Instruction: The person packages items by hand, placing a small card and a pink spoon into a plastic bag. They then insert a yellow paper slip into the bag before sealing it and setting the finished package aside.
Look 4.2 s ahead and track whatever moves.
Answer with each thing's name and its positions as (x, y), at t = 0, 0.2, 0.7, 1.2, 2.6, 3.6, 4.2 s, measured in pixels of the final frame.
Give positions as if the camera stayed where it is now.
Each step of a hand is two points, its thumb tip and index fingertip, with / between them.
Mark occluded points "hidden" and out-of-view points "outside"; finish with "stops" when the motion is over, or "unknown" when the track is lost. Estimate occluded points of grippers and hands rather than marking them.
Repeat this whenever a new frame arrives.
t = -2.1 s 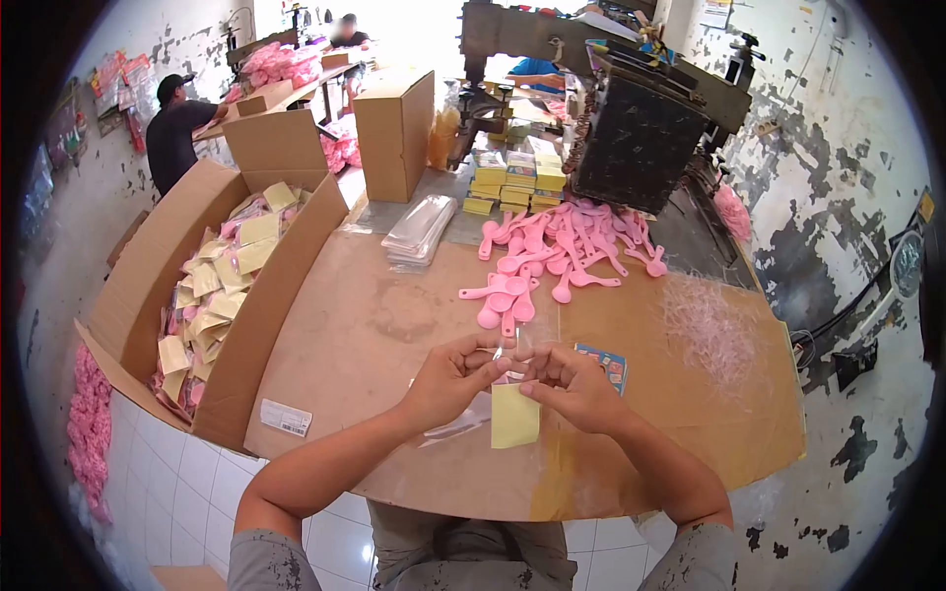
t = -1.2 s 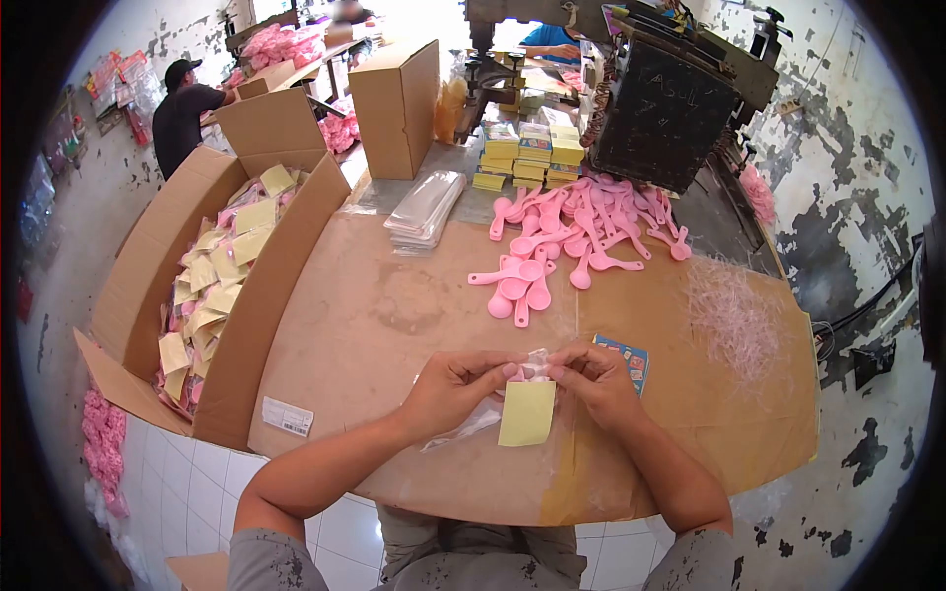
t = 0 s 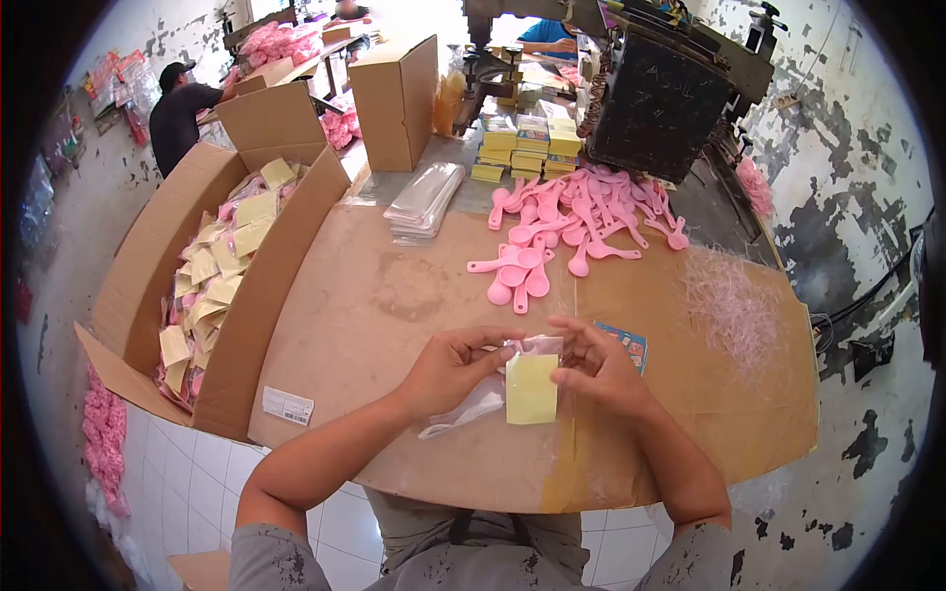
clear packet with yellow-backed card and pink spoon: (532, 384) (532, 371) (253, 208) stops
blue picture card with yellow back: (627, 346) (627, 346) (627, 346) (617, 349) (563, 353) (542, 373) (495, 385)
left hand: (511, 354)/(524, 337) (514, 347)/(524, 331) (444, 291)/(444, 263) (490, 359)/(490, 348) (507, 357)/(513, 330) (512, 374)/(523, 334) (508, 372)/(518, 337)
right hand: (556, 364)/(549, 335) (554, 370)/(548, 339) (632, 328)/(635, 301) (636, 336)/(638, 328) (579, 341)/(574, 326) (561, 356)/(557, 346) (543, 374)/(532, 361)

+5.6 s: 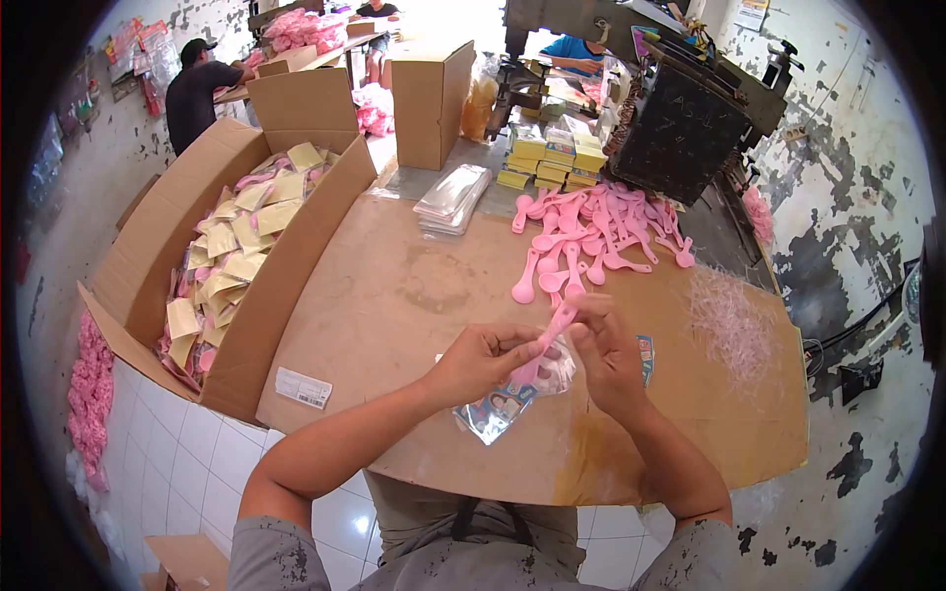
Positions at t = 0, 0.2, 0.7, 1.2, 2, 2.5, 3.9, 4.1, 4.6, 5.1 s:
clear plastic bag: (510, 396) (518, 395) (526, 372) (529, 387) (521, 381) (526, 382) (540, 373) (542, 373) (540, 373) (512, 305)
blue picture card with yellow back: (501, 408) (503, 415) (512, 411) (521, 405) (517, 395) (522, 391) (538, 383) (540, 383) (538, 382) (517, 317)
pink plastic spoon: (545, 340) (526, 392) (552, 380) (542, 372) (533, 359) (537, 358) (549, 349) (551, 348) (550, 345) (505, 265)
left hand: (540, 349)/(551, 341) (545, 358)/(557, 347) (536, 365)/(547, 317) (539, 365)/(551, 321) (535, 352)/(545, 339) (537, 346)/(540, 347) (522, 342)/(531, 331) (522, 339)/(531, 329) (526, 337)/(529, 316) (487, 294)/(487, 283)
right hand: (570, 328)/(579, 284) (582, 328)/(560, 319) (580, 346)/(579, 344) (574, 319)/(568, 303) (717, 307)/(713, 308) (656, 344)/(655, 311) (576, 346)/(566, 337) (578, 345)/(568, 336) (568, 347)/(563, 325) (560, 439)/(561, 415)

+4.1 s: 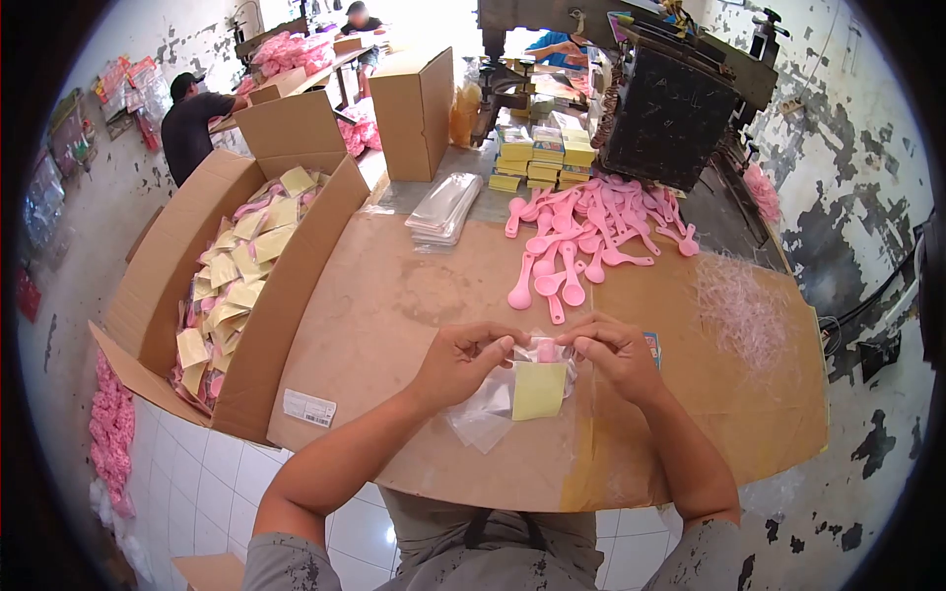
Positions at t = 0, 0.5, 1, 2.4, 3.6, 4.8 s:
clear plastic bag: (540, 380) (538, 380) (505, 313) (272, 216) stops
blue picture card with yellow back: (538, 390) (536, 389) (511, 325) (273, 216) stops
pink plastic spoon: (545, 355) (544, 352) (489, 274) hidden hidden hidden
clear plastic bag: (482, 415) (482, 415) (482, 415) (504, 390) (494, 392) (494, 394)
blue picture card with yellow back: (650, 349) (650, 349) (650, 349) (650, 349) (628, 353) (506, 391)
left hand: (514, 348)/(523, 337) (518, 345)/(521, 324) (473, 306)/(475, 294) (521, 365)/(514, 341) (513, 355)/(513, 346) (521, 358)/(524, 326)
right hand: (573, 349)/(562, 341) (563, 352)/(557, 329) (552, 450)/(550, 427) (542, 561)/(526, 546) (648, 334)/(653, 323) (555, 350)/(552, 343)

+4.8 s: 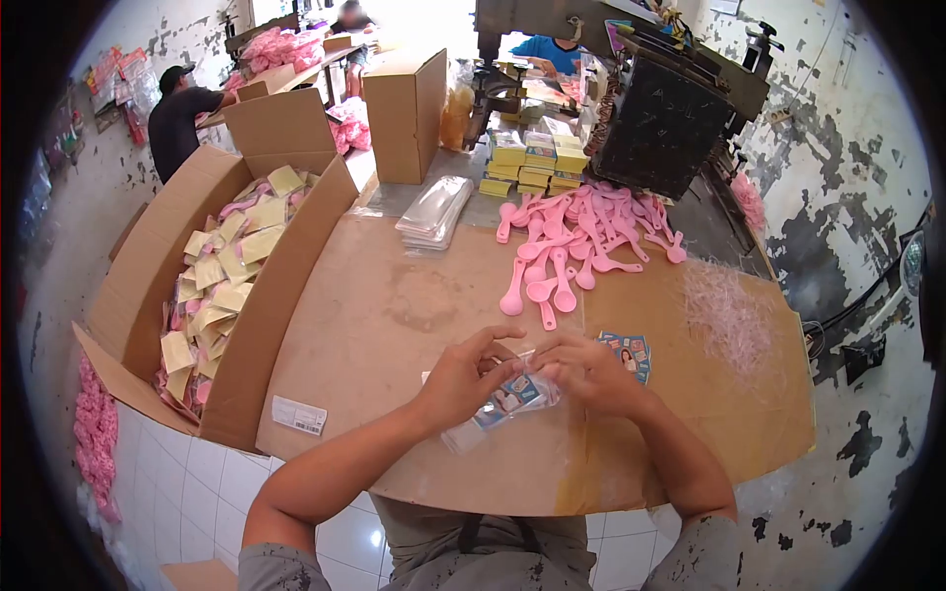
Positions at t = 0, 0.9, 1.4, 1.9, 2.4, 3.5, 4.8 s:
clear plastic bag: (500, 403) (506, 397) (497, 411) (517, 383) (516, 413) (523, 396) (530, 389)
blue picture card with yellow back: (508, 399) (510, 400) (490, 423) (503, 427) (515, 431) (523, 408) (530, 398)
pink plastic spoon: hidden (550, 326) (499, 415) (520, 381) hidden (513, 375) (521, 362)
left hand: (516, 365)/(519, 332) (521, 363)/(530, 350) (521, 364)/(533, 346) (527, 390)/(539, 344) (514, 382)/(523, 341) (510, 353)/(517, 328) (510, 357)/(521, 344)
right hand: (551, 357)/(548, 350) (553, 329)/(570, 280) (552, 352)/(543, 348) (565, 351)/(557, 335) (531, 360)/(530, 341) (547, 368)/(537, 344) (558, 363)/(550, 340)

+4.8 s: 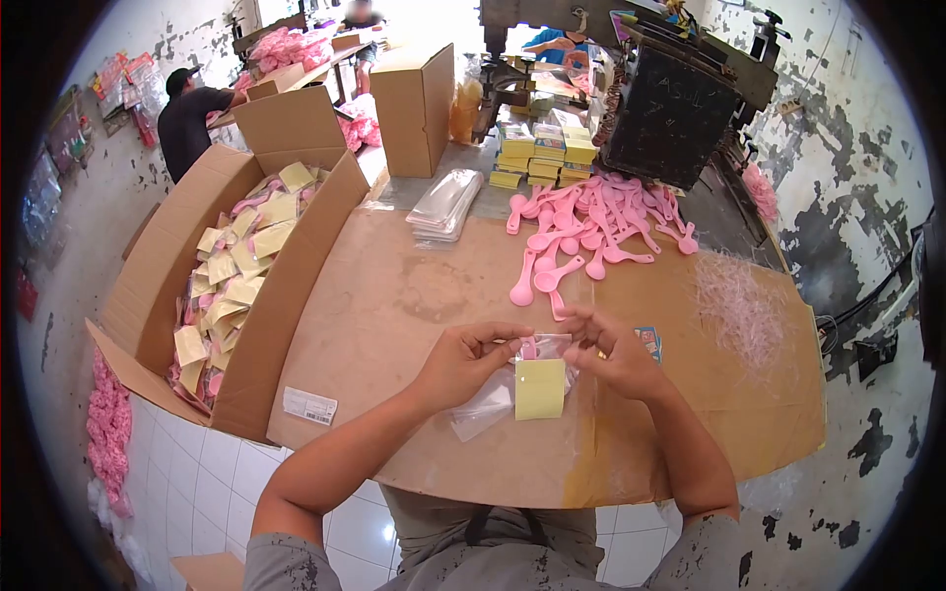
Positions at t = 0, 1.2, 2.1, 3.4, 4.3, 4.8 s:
clear plastic bag: (540, 380) (277, 210) (277, 210) (277, 210) hidden hidden
blue picture card with yellow back: (540, 389) (278, 210) (278, 210) (278, 210) hidden hidden
clear plastic bag: (482, 409) (517, 379) (506, 384) (503, 376) (514, 400) (522, 373)
blue picture card with yellow back: (647, 343) (632, 346) (577, 369) (504, 366) (511, 411) (529, 386)
pink plastic spoon: (557, 273) (557, 273) (557, 273) (567, 340) (512, 397) (520, 356)
left hand: (518, 347)/(529, 334) (523, 356)/(523, 334) (546, 380)/(551, 343) (524, 344)/(527, 318) (531, 369)/(554, 357) (532, 370)/(553, 339)
right hand: (566, 353)/(558, 329) (645, 334)/(647, 323) (592, 348)/(598, 335) (599, 314)/(585, 310) (563, 357)/(538, 324) (564, 339)/(560, 330)

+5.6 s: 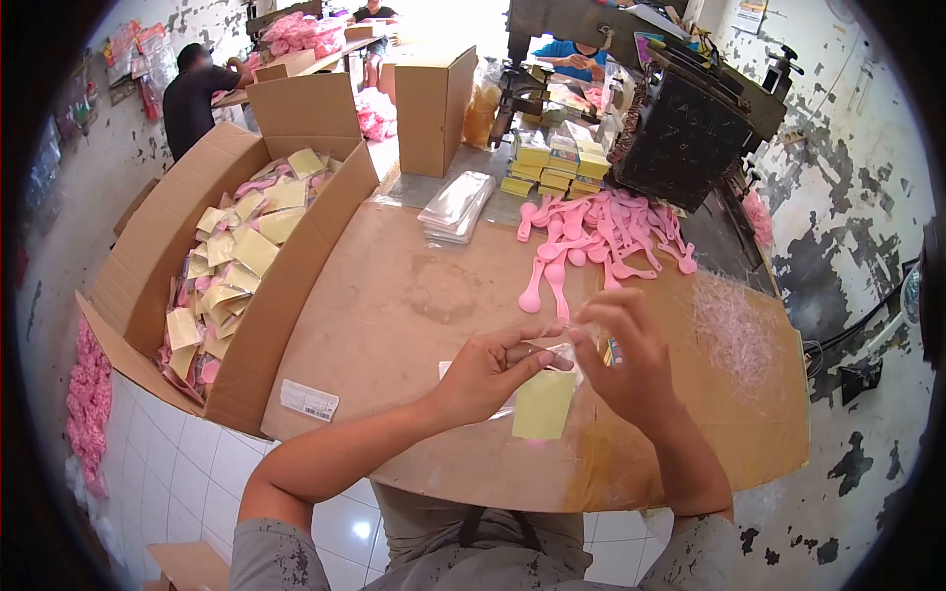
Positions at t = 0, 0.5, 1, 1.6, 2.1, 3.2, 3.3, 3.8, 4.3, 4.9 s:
clear plastic bag: (544, 393) (541, 402) (547, 392) (546, 379) (559, 379) (557, 365) (563, 357) (296, 228) stops
blue picture card with yellow back: (544, 405) (538, 414) (546, 399) (545, 388) (559, 382) (557, 365) (563, 357) (296, 228) stops
pink plastic spoon: (528, 413) (519, 440) (546, 432) (542, 420) (556, 418) (556, 398) (563, 396) hidden hidden hidden
clear plastic bag: hidden hidden (504, 402) (504, 402) (504, 402) (504, 402) (504, 402) (504, 402) (535, 380) (526, 362)
blue picture card with yellow back: (647, 355) (647, 355) (647, 355) (647, 355) (647, 355) (647, 355) (647, 355) (638, 361) (645, 350) (573, 402)
left hand: (549, 356)/(565, 331) (549, 375)/(559, 336) (547, 356)/(557, 327) (539, 345)/(548, 333) (540, 355)/(548, 346) (541, 343)/(550, 322) (543, 354)/(551, 332) (502, 310)/(491, 271) (519, 358)/(521, 347) (515, 331)/(514, 325)
right hand: (576, 338)/(580, 321) (579, 340)/(579, 321) (760, 343)/(764, 319) (566, 367)/(560, 338) (583, 358)/(577, 346) (579, 371)/(569, 355) (585, 365)/(576, 349) (651, 352)/(652, 332) (660, 343)/(661, 334) (583, 395)/(567, 381)

